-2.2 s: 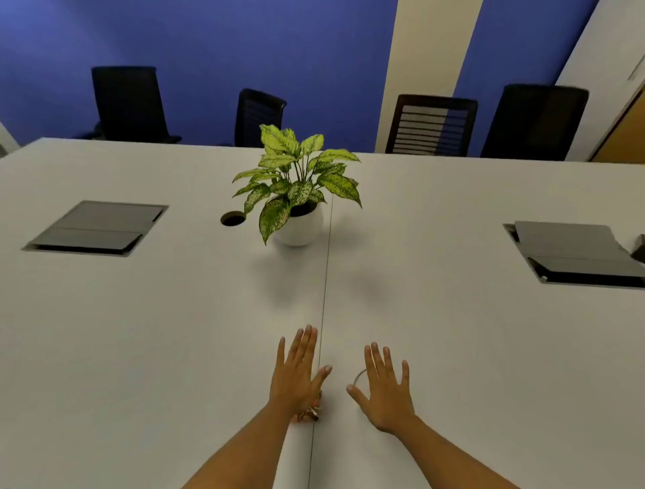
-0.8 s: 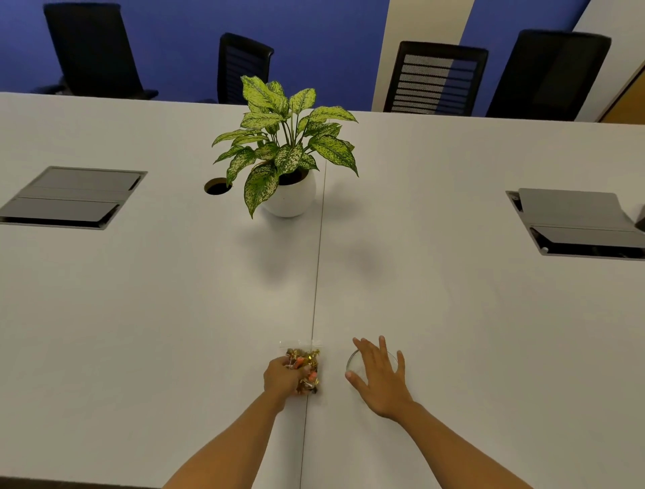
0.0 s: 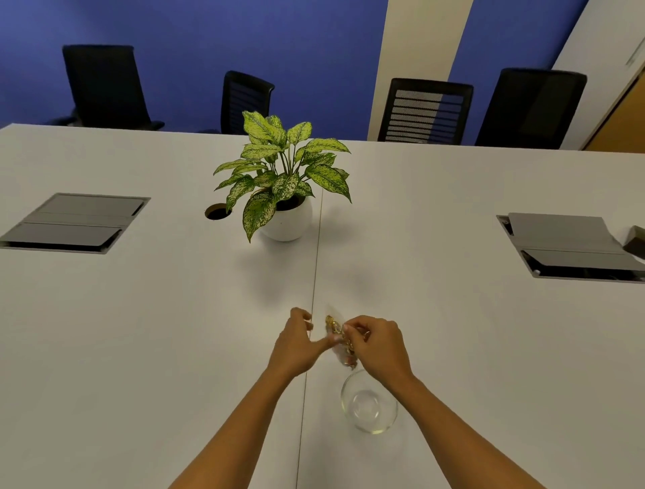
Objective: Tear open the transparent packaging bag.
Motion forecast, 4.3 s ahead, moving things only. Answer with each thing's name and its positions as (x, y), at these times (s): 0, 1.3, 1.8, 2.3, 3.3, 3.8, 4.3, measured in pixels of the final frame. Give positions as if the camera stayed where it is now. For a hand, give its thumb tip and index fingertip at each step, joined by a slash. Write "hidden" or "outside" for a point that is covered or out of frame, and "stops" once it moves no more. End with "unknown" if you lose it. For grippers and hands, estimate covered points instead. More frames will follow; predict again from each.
transparent plastic bag: (341, 337) (347, 347) (347, 351) (347, 347) (348, 356) (347, 352) (349, 344)
left hand: (342, 336)/(312, 316) (353, 334)/(354, 341) (350, 339)/(351, 342) (347, 335)/(357, 339) (351, 347)/(352, 351) (341, 336)/(339, 344) (329, 333)/(326, 334)
right hand: (345, 324)/(343, 326) (347, 325)/(347, 334) (354, 332)/(349, 338) (352, 328)/(350, 333) (353, 342)/(350, 344) (361, 338)/(361, 340) (369, 327)/(370, 332)

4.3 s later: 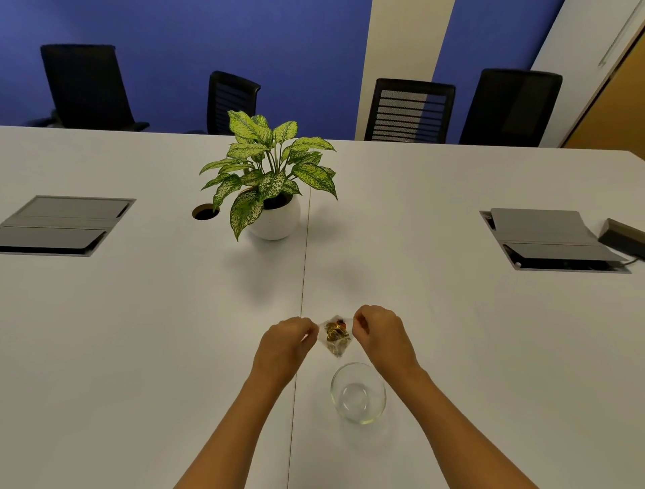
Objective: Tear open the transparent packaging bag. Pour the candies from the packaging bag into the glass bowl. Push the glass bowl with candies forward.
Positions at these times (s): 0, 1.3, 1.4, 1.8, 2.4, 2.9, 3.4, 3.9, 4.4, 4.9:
transparent plastic bag: (336, 336) (339, 376) (342, 377) (350, 378) (352, 377) (350, 378) (327, 371) (310, 377) (288, 395) (292, 393)
bunch of colorful wrapped candies: (337, 333) (335, 377) (339, 379) (353, 392) (354, 394) stops
left hand: (316, 326)/(314, 328) (338, 358)/(340, 359) (342, 360)/(342, 361) (347, 359)/(345, 361) (346, 352)/(341, 353) (344, 351)/(343, 357) (307, 351)/(319, 356) (294, 390)/(290, 392) (287, 407)/(275, 412) (346, 422)/(323, 368)
right hand: (355, 319)/(357, 324) (358, 375)/(362, 367) (360, 381)/(364, 374) (367, 380)/(367, 373) (368, 376)/(368, 367) (366, 375)/(365, 359) (350, 377)/(356, 357) (337, 361)/(336, 343) (357, 386)/(359, 361) (354, 429)/(371, 363)

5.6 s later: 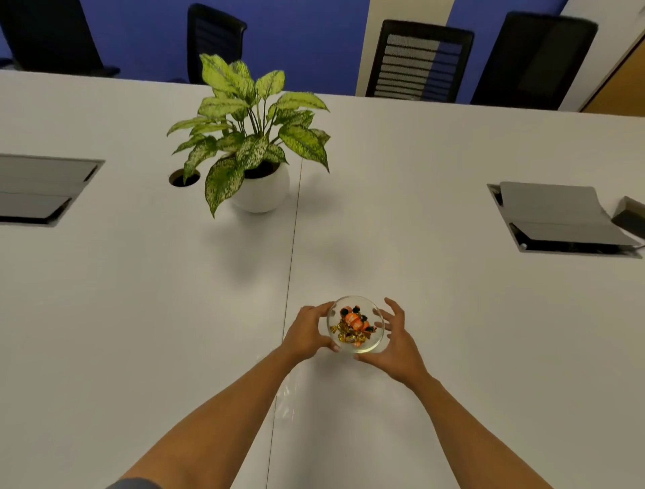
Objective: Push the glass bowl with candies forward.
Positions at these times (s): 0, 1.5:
small glass bowl: (355, 325) (350, 199)
bunch of colorful wrapped candies: (353, 326) (349, 200)
left hand: (341, 350)/(339, 307) (344, 213)/(330, 185)
right hand: (351, 358)/(381, 298) (350, 218)/(370, 181)

